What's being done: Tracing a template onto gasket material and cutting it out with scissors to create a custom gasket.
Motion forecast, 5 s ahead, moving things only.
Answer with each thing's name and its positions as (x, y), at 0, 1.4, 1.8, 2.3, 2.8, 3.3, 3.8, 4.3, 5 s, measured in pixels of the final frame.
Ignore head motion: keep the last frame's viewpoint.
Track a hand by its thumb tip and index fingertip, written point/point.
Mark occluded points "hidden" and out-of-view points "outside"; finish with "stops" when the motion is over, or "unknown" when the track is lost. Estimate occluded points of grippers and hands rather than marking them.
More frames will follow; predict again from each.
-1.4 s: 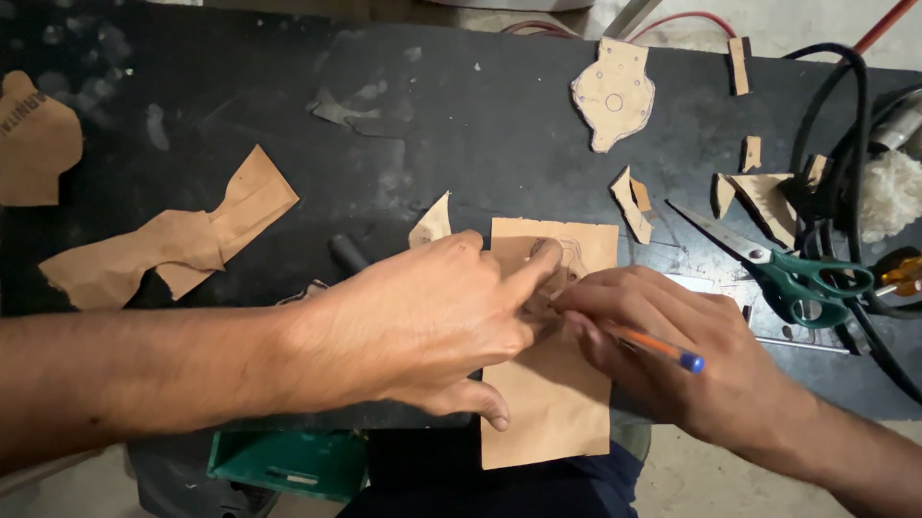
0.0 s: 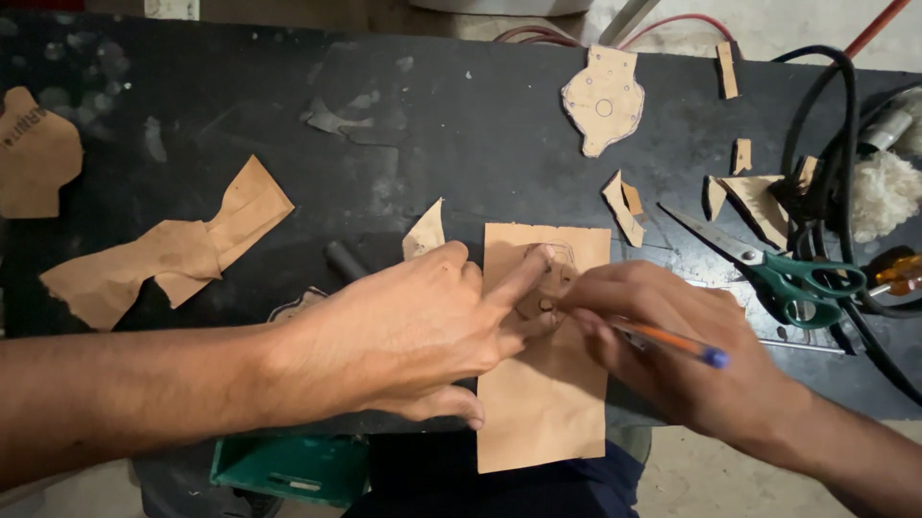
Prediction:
orange ballpoint pen with blue ends: (645, 332) (570, 434) (575, 427) (590, 433) (586, 429) (609, 434) (636, 423) (730, 324) (654, 313)
left hand: (489, 430)/(554, 313) (520, 283)/(490, 314) (508, 273)/(481, 323) (507, 276)/(496, 309) (511, 276)/(489, 316) (521, 290)/(501, 312) (507, 276)/(492, 314) (491, 335)/(532, 314) (501, 368)/(552, 304)
right hand: (586, 326)/(572, 302) (549, 423)/(533, 386) (537, 395)/(533, 368) (552, 408)/(548, 375) (551, 401)/(541, 364) (566, 408)/(560, 382) (596, 406)/(589, 385) (679, 342)/(660, 299) (605, 311)/(593, 308)

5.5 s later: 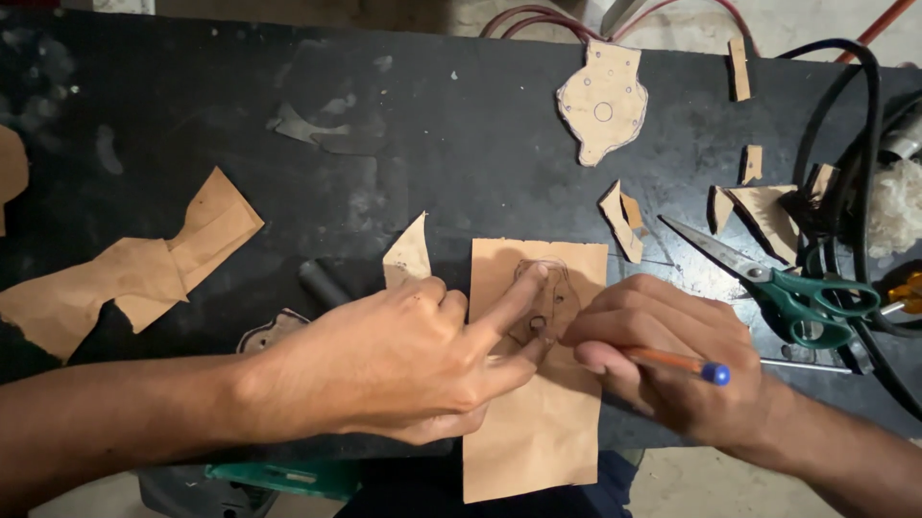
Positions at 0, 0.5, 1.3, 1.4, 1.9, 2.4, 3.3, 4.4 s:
orange ballpoint pen with blue ends: (645, 355) (639, 372) (641, 352) (639, 357) (679, 321) (666, 322) (657, 318) (655, 311)
left hand: (488, 387)/(535, 329) (491, 392)/(531, 332) (497, 394)/(529, 334) (495, 392)/(514, 340) (494, 399)/(538, 335) (497, 395)/(539, 334) (495, 397)/(527, 338) (500, 386)/(519, 340)
right hand: (586, 352)/(587, 340) (580, 357)/(576, 337) (585, 343)/(591, 338) (579, 342)/(594, 329) (639, 309)/(619, 309) (623, 312)/(619, 312) (606, 310)/(625, 308) (604, 309)/(610, 303)

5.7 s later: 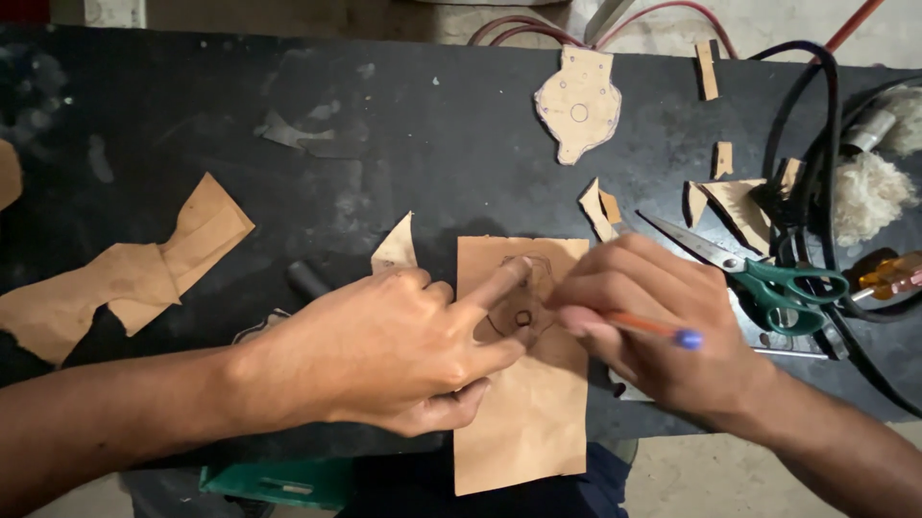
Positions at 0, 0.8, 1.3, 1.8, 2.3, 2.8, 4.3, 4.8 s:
orange ballpoint pen with blue ends: (619, 318) (605, 319) (604, 317) (599, 319) (584, 346) (596, 322) stops
right hand: (561, 323)/(561, 301) (552, 322)/(544, 311) (550, 323)/(547, 309) (541, 319)/(548, 303) (520, 344)/(531, 314) (542, 321)/(545, 313) (541, 323)/(541, 312) (534, 321)/(541, 311)

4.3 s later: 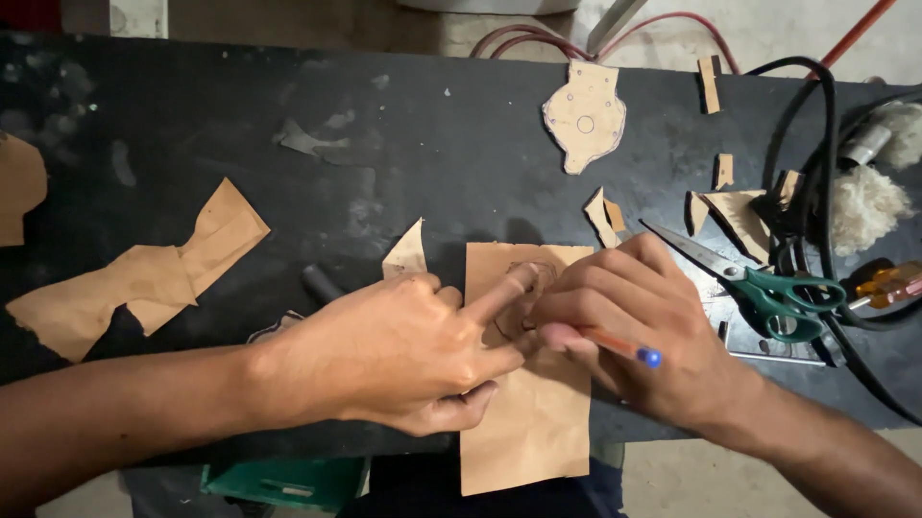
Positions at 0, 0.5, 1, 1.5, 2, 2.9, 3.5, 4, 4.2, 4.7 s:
orange ballpoint pen with blue ends: (595, 337) (598, 333) (823, 263) (827, 273) (831, 276) (804, 250) (758, 266) (657, 322) (642, 316) (634, 318)
brown gasket template with punched holes: (521, 305) (522, 304) (527, 294) (522, 288) (486, 212) (466, 188) stops
left hand: (495, 387)/(498, 342) (496, 386)/(500, 341) (500, 378)/(527, 324) (544, 348)/(529, 222) (521, 280)/(484, 156) (546, 310)/(510, 291) (531, 336)/(515, 320) (518, 356)/(491, 300) (506, 338)/(487, 296) (472, 315)/(477, 298)
right hand: (549, 329)/(548, 319) (542, 328)/(548, 317) (876, 296)/(778, 230) (820, 273)/(728, 228) (823, 283)/(726, 237) (706, 222)/(757, 218) (638, 247)/(652, 229) (535, 305)/(578, 306) (527, 298)/(571, 305) (526, 299)/(573, 306)

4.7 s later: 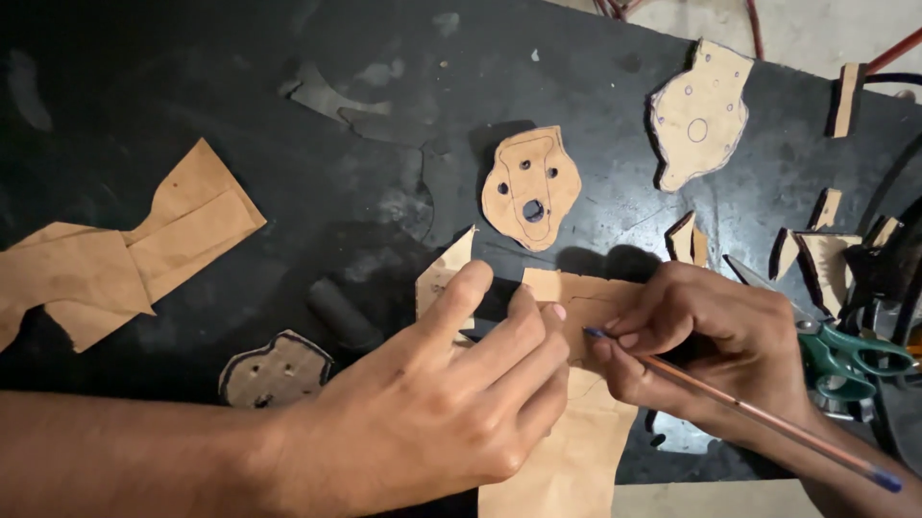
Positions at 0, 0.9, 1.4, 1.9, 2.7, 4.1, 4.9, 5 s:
orange ballpoint pen with blue ends: (742, 406) (744, 406) (786, 433) (761, 425) (759, 424) (712, 444) stops
right hand: (593, 345)/(653, 367) (593, 347)/(658, 368) (626, 355)/(692, 383) (611, 354)/(671, 378) (609, 357)/(681, 384) (575, 384)/(635, 406) (573, 385)/(624, 407) (572, 382)/(623, 404)

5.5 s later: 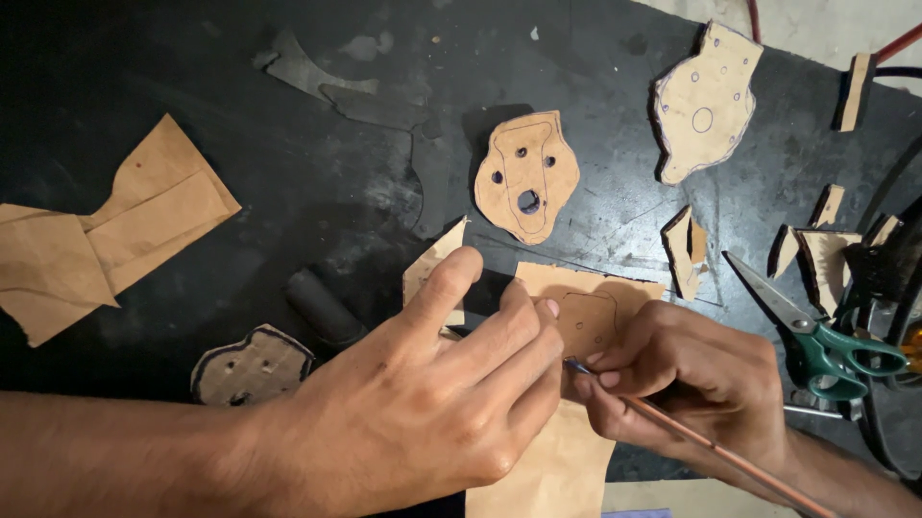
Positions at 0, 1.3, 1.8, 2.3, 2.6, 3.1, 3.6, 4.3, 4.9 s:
orange ballpoint pen with blue ends: (713, 448) (714, 456) (715, 452) (716, 453) (717, 456) (719, 452) outside outside outside
brown gasket template with punched holes: (526, 177) (526, 177) (526, 177) (526, 177) (526, 177) (526, 177) (526, 177) (553, 180) outside
left hand: (548, 373)/(541, 329) (541, 368)/(534, 332) (539, 370)/(537, 335) (541, 368)/(536, 334) (543, 371)/(537, 337) (546, 369)/(544, 329) (590, 446)/(581, 373) (629, 247)/(596, 210) outside
right hand: (581, 376)/(629, 400) (581, 378)/(644, 408) (575, 388)/(629, 411) (575, 389)/(632, 414) (579, 386)/(635, 413) (584, 378)/(649, 408) (874, 296)/outside (862, 256)/(862, 246) outside

